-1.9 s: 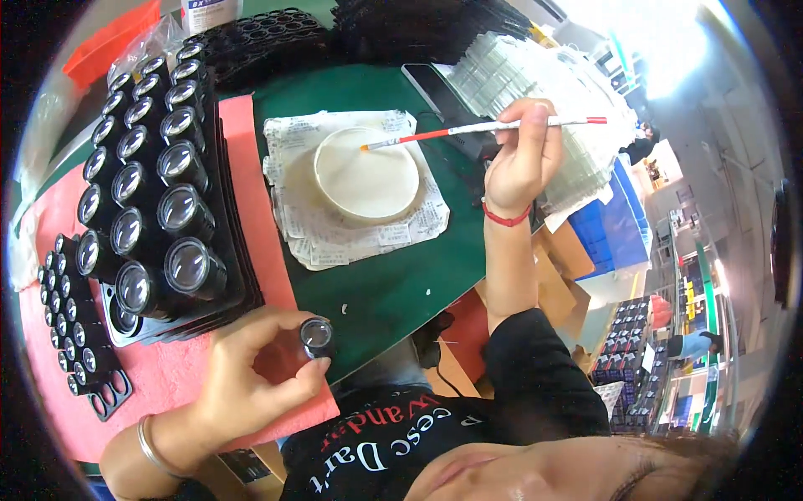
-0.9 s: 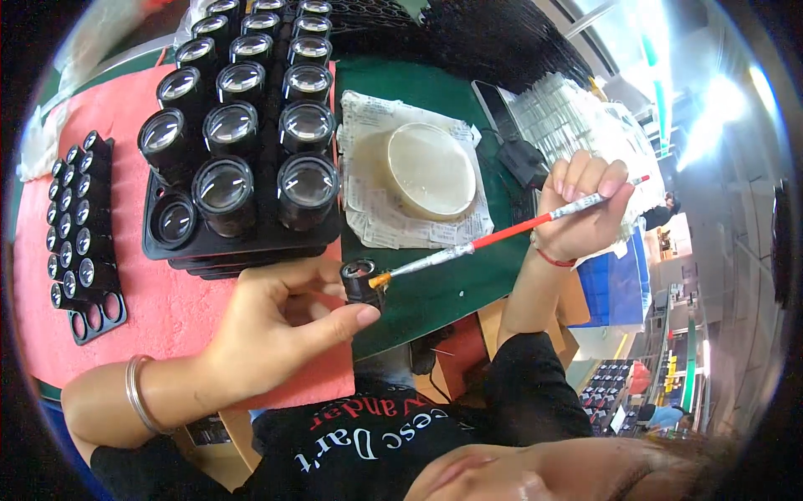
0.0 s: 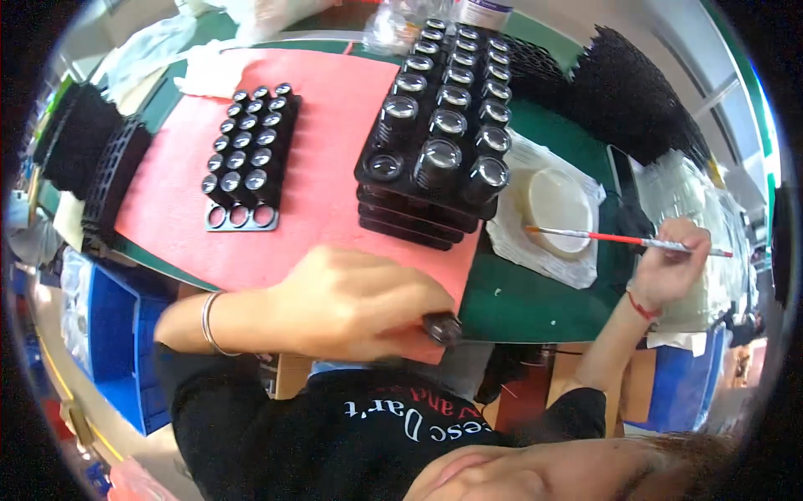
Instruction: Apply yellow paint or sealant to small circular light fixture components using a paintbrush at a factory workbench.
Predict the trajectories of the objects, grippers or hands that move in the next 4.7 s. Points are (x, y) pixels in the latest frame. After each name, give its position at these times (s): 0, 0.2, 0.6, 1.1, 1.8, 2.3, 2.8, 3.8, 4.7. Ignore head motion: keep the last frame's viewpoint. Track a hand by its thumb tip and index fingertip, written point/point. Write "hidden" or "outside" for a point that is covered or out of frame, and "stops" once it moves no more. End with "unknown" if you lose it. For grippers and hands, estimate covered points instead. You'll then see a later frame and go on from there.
red and white paintbrush: (634, 240) (627, 234) (634, 231) (648, 230) (650, 217) (638, 217) (638, 218) (618, 242) (605, 255)
black lens barrel: (442, 328) (263, 222) (249, 206) (253, 206) stops
black lens barrel: (398, 119) (398, 119) (398, 119) (398, 119) (469, 309) (464, 292) (469, 297) (483, 277) (481, 274)
left hand: (409, 319)/(431, 296) (274, 234)/(259, 213) (260, 219)/(240, 214) (335, 160)/(332, 111) (454, 315)/(484, 286) (460, 308)/(479, 280) (463, 309)/(482, 281) (490, 293)/(482, 283) (485, 290)/(473, 283)
right hand: (709, 244)/(687, 247) (702, 243)/(680, 244) (707, 246)/(685, 243) (706, 247)/(685, 237) (694, 219)/(670, 216) (689, 214)/(665, 213) (695, 219)/(671, 215) (706, 233)/(687, 231) (696, 235)/(676, 238)

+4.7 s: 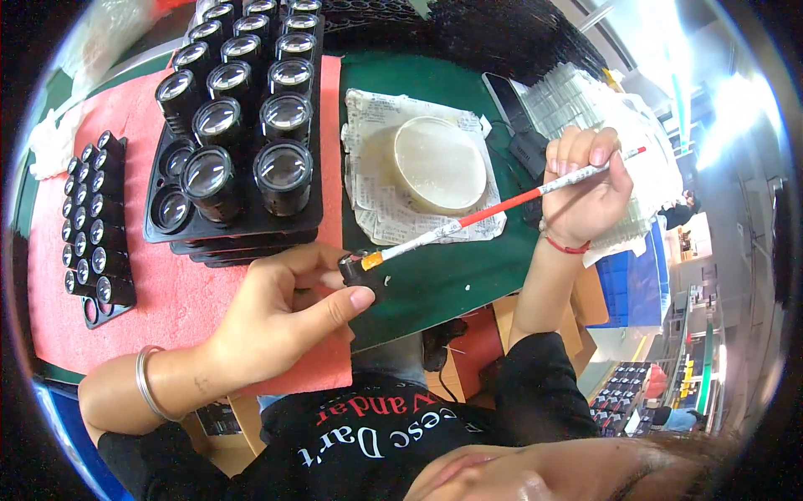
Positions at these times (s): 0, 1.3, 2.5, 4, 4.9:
red and white paintbrush: (512, 203) (544, 149) (546, 146) (525, 148) (507, 200)
black lens barrel: (361, 274) (236, 337) hidden (91, 301) (91, 301)
black lens barrel: (210, 182) (210, 182) (210, 182) (343, 279) (358, 274)
left hand: (367, 299)/(354, 290) (238, 351)/(220, 324) (108, 276)/(75, 241) (356, 307)/(351, 274) (368, 302)/(355, 284)
right hand: (627, 156)/(601, 164) (635, 159)/(616, 156) (619, 152)/(597, 140) (626, 135)/(598, 135) (621, 148)/(593, 157)

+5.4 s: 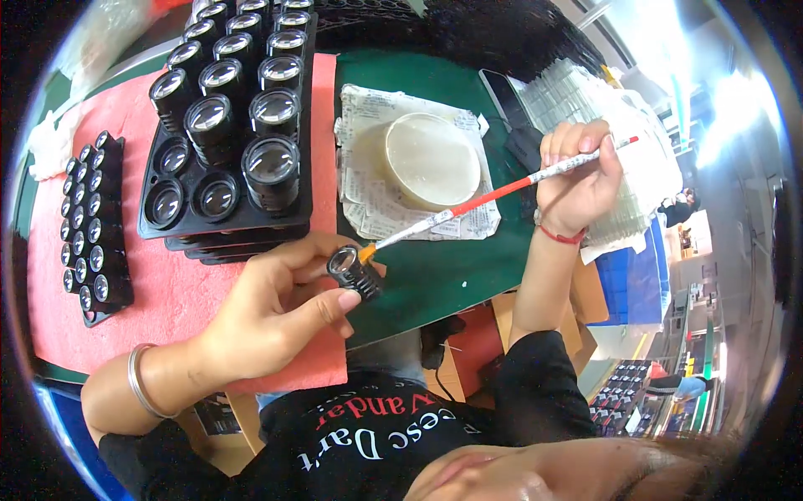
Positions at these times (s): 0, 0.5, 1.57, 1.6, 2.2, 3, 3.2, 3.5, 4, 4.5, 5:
red and white paintbrush: (504, 192) (531, 178) (528, 182) (528, 182) (520, 162) stops
black lens barrel: (354, 272) (340, 335) (80, 301) (80, 298) (80, 298) hidden hidden hidden hidden hidden hidden
black plastic tray with round holes: hidden hidden hidden hidden hidden (77, 209) (84, 212) (90, 213) (91, 214) (91, 214) (89, 222)
left hand: (358, 298)/(363, 262) (310, 368)/(323, 329) (91, 321)/(76, 306) (84, 320)/(69, 303) unknown
right hand: (614, 140)/(586, 147) (623, 134)/(604, 145) (625, 136)/(605, 149) (625, 136)/(604, 148) (616, 130)/(595, 140) stops

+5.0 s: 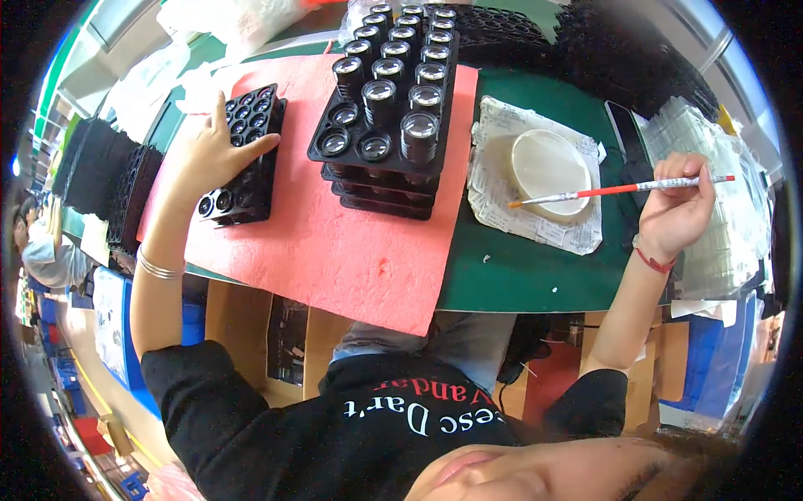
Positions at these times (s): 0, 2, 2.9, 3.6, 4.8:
red and white paintbrush: (626, 189) (625, 189) hidden (629, 189) (655, 173)
black lens barrel: (349, 75) (349, 75) (349, 75) (349, 75) (346, 289)
left hand: (270, 135)/(216, 94) (270, 138)/(225, 99) (272, 144)/(239, 97) (270, 117)/(227, 90) (333, 253)/(340, 224)

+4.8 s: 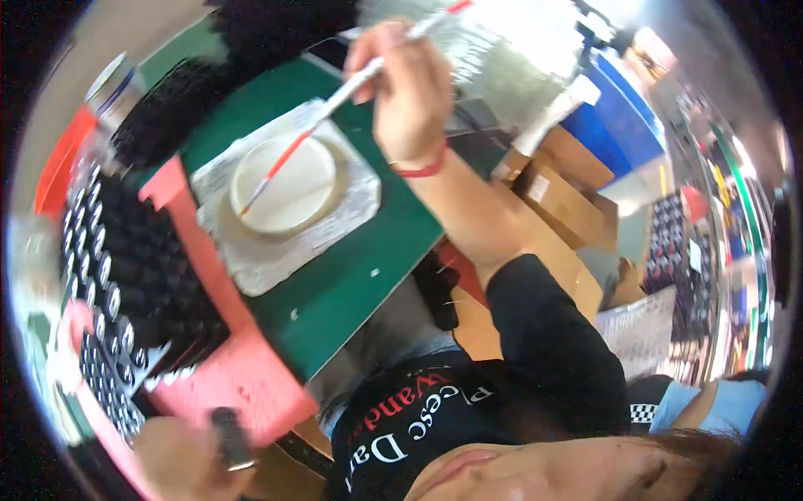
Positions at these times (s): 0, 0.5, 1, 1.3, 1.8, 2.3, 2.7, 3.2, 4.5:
red and white paintbrush: (339, 98) (353, 91) (337, 123) (358, 97) (370, 71) (365, 72) (342, 82) (347, 86) (340, 190)
black lens barrel: (232, 438) (253, 345) (278, 349) (281, 301) (286, 298) (282, 302) (275, 336) (267, 332) (275, 327)
left hand: (205, 421)/(183, 408) (269, 360)/(247, 335) (276, 371)/(257, 334) (278, 353)/(257, 316) (281, 352)/(256, 316) (279, 355)/(254, 318) (275, 366)/(255, 341) (268, 360)/(256, 336) (267, 356)/(256, 329)
right hand: (407, 29)/(369, 63) (371, 29)/(350, 75) (373, 37)/(373, 50) (412, 29)/(399, 44) (420, 14)/(403, 28) (411, 27)/(401, 25) (433, 5)/(405, 25) (426, 11)/(407, 26) (369, 43)/(364, 84)

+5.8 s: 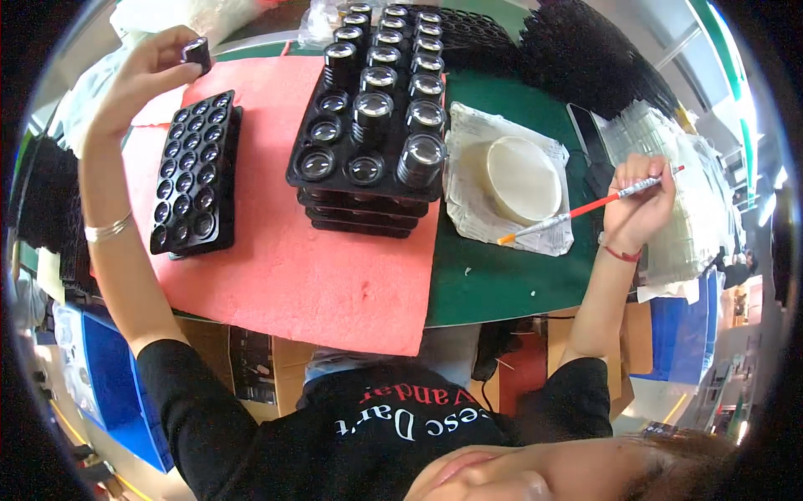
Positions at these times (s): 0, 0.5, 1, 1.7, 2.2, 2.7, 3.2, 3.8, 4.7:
red and white paintbrush: (598, 203) (597, 200) (592, 200) (614, 175) (606, 172) (604, 175) (613, 166) (602, 195) (578, 211)
black lens barrel: (196, 55) (222, 88) (239, 85) stops
black lens barrel: (371, 118) (371, 118) (371, 118) (319, 232) (428, 302) (435, 268) (439, 264) (443, 257) (445, 260)
left hand: (198, 80)/(207, 59) (216, 98)/(223, 80) (272, 86)/(271, 54) (338, 231)/(353, 192) (427, 314)/(440, 283) (439, 290)/(439, 262) (444, 287)/(441, 264) (449, 276)/(442, 259) (445, 276)/(441, 251)
right hand: (673, 168)/(656, 179) (666, 163)/(650, 176) (666, 165)/(649, 176) (694, 199)/(665, 188) (672, 172)/(641, 169) (689, 182)/(664, 177) (683, 174)/(657, 168) (684, 170)/(663, 169) (671, 173)/(646, 177)

